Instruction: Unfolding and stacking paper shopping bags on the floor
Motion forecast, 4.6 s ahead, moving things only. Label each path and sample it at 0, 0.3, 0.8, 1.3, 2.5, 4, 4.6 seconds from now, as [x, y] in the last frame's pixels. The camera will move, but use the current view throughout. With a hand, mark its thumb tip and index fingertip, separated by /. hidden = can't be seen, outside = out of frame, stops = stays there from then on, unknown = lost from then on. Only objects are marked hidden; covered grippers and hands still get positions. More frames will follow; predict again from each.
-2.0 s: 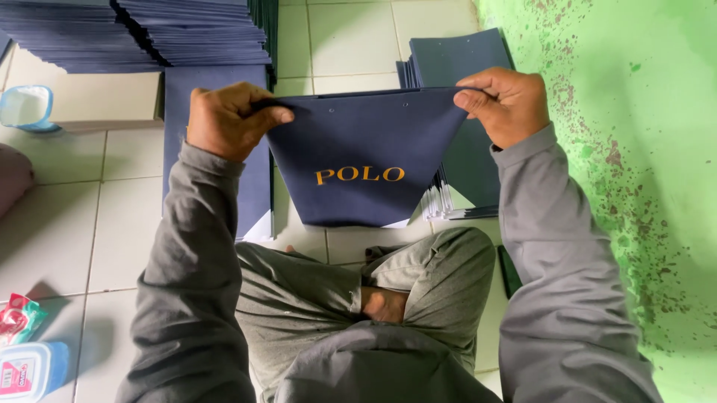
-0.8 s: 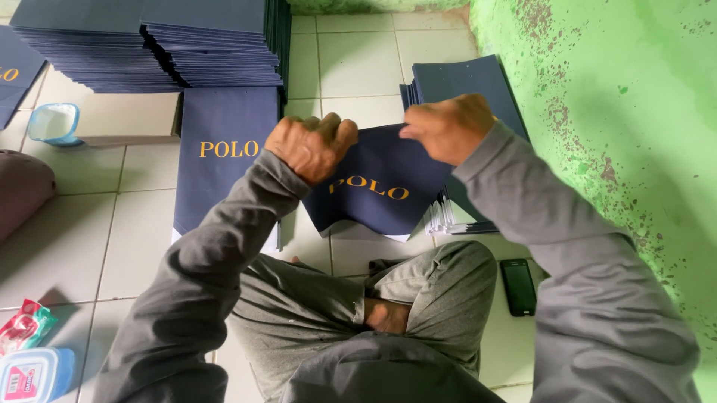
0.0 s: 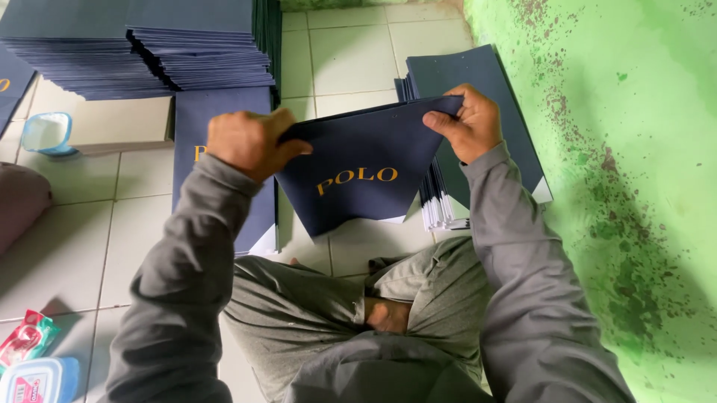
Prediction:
navy POLO paper bag: [358, 168] [354, 164] [360, 161] [358, 147] [350, 170] [337, 167] [333, 163]
left hand: [302, 147]/[279, 130] [278, 132]/[267, 121] [311, 195]/[306, 199] [311, 191]/[306, 199] [320, 238]/[313, 198] [316, 221]/[307, 214] [310, 216]/[303, 210]
right hand: [427, 114]/[441, 105] [431, 108]/[441, 106] [410, 174]/[412, 172] [406, 175]/[413, 183] [386, 223]/[386, 188] [381, 204]/[389, 195] [391, 209]/[395, 203]

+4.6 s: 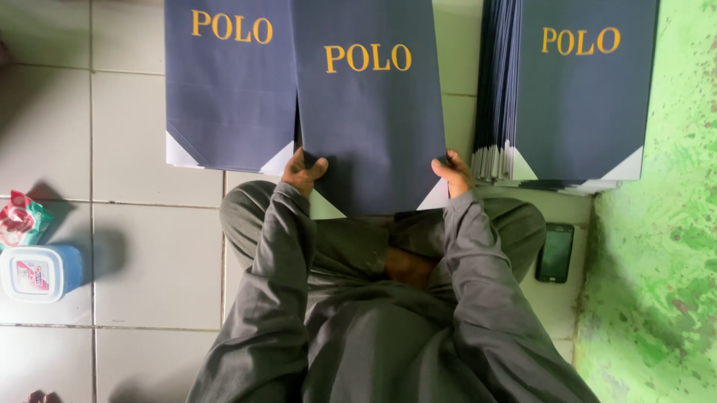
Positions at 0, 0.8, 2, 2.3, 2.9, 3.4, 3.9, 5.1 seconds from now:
navy POLO paper bag: [370, 84] [366, 116] [241, 48] [230, 44] [212, 41] stops
navy POLO paper bag: [583, 62] [583, 62] [583, 62] [583, 62] [583, 62] [565, 49] [561, 40] [487, 96]
left hand: [332, 158]/[324, 147] [323, 175]/[306, 149] [180, 137]/[180, 126] [175, 131]/[169, 117] [380, 192]/[378, 175] [490, 162]/[484, 141] [504, 151]/[491, 138] [412, 180]/[417, 175]
right hand: [431, 162]/[438, 154] [417, 179]/[420, 169] [293, 137]/[303, 115] [282, 134]/[296, 111] [430, 190]/[431, 173] [589, 178]/[613, 172] [592, 160]/[619, 164] [543, 136]/[549, 134]

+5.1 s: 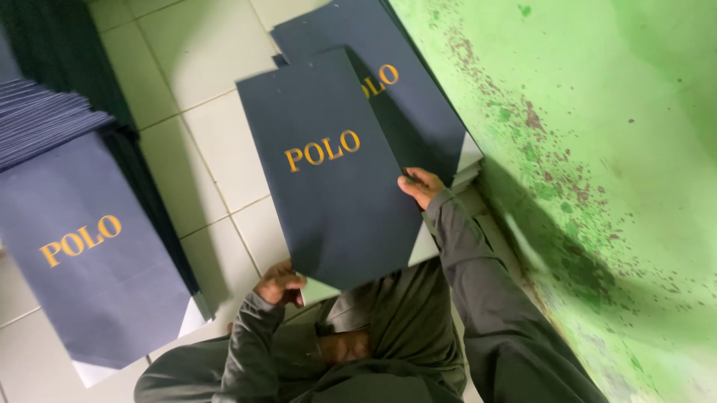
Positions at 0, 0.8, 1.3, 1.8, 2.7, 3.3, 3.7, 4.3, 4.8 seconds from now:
navy POLO paper bag: [334, 174] [212, 175] [217, 275] [215, 313] [225, 253] [186, 304] [198, 292] [197, 289] [211, 281]
left hand: [305, 282]/[308, 274] [176, 281]/[147, 267] outside outside outside outside outside outside outside
right hand: [395, 179]/[404, 170] [300, 219]/[299, 199] [250, 291]/[247, 216] outside/[171, 396] [251, 150]/[178, 97] outside outside/[214, 385] [279, 317]/[264, 291] [283, 297]/[260, 269]

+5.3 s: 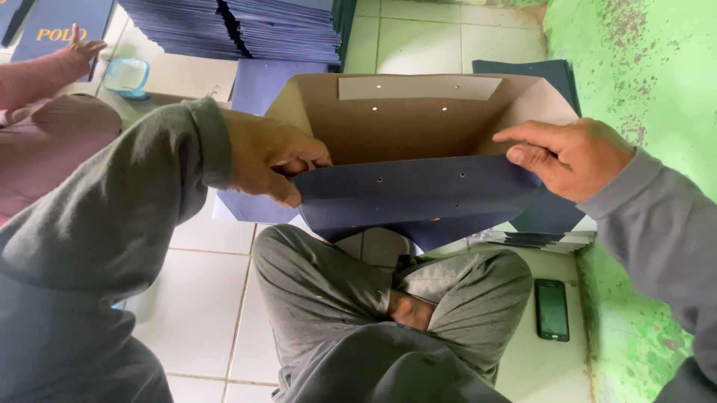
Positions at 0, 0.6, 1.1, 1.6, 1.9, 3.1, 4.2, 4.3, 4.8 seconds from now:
navy POLO paper bag: [403, 166] [406, 165] [407, 158] [412, 155] [413, 151] [412, 163] [422, 159] [422, 160] [421, 167]
left hand: [296, 203]/[328, 178] [307, 170]/[324, 156] [365, 215]/[328, 160] [364, 208]/[348, 153] [392, 208]/[390, 167] [329, 173]/[318, 163] [341, 194]/[339, 204] [344, 197]/[336, 198] [334, 206]/[358, 199]
right hand: [513, 154]/[500, 140] [524, 156]/[504, 140] [507, 166]/[504, 163] [468, 223]/[484, 155] [463, 209]/[469, 177] [499, 194]/[485, 179] [504, 191]/[488, 189] [509, 191]/[492, 189] [515, 196]/[494, 195]

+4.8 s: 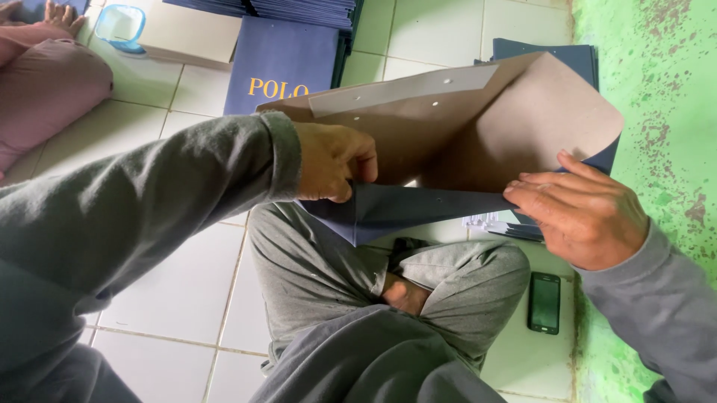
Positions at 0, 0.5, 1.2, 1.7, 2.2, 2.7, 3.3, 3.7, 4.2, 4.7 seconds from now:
navy POLO paper bag: [437, 157] [426, 147] [442, 142] [445, 140] [422, 126] [436, 127] [449, 111] [431, 117] [439, 109] [453, 127]
left hand: [340, 191]/[366, 185] [362, 196]/[343, 188] [397, 183]/[392, 130] [404, 180]/[387, 175] [415, 183]/[423, 185] [457, 213]/[467, 211] [335, 73]/[358, 99] [348, 23]/[388, 25] [374, 93]/[385, 83] [391, 102]/[378, 110]
right hand: [533, 195]/[511, 193] [511, 199]/[499, 190] [497, 196]/[487, 189] [465, 195]/[483, 209] [475, 167]/[474, 157] [512, 69]/[504, 44] [578, 158]/[533, 142] [492, 148]/[493, 131] [543, 140]/[537, 140] [568, 147]/[556, 142]

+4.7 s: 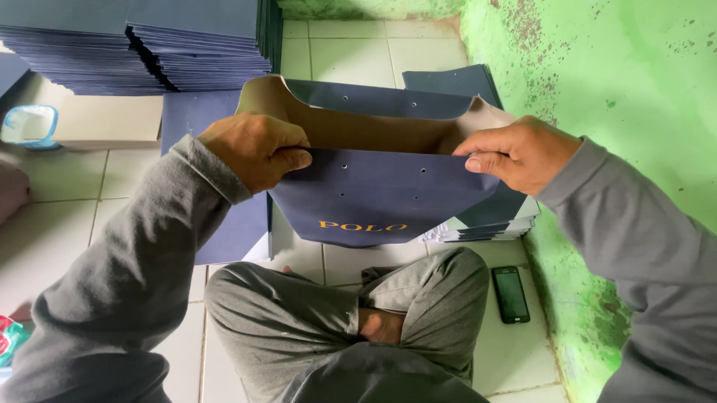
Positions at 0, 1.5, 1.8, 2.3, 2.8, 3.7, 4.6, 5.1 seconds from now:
left hand: [311, 153]/[301, 163] [363, 208]/[354, 183] [359, 212]/[359, 204] [387, 207]/[385, 214] [340, 206]/[350, 213] [350, 235]/[318, 234] [342, 212]/[317, 206] [339, 211]/[328, 211]
right hand: [471, 159]/[461, 157] [434, 214]/[426, 188] [425, 223]/[428, 212] [402, 220]/[406, 219] [418, 150]/[424, 131] [482, 165]/[480, 157] [447, 215]/[446, 185] [441, 203]/[445, 198]

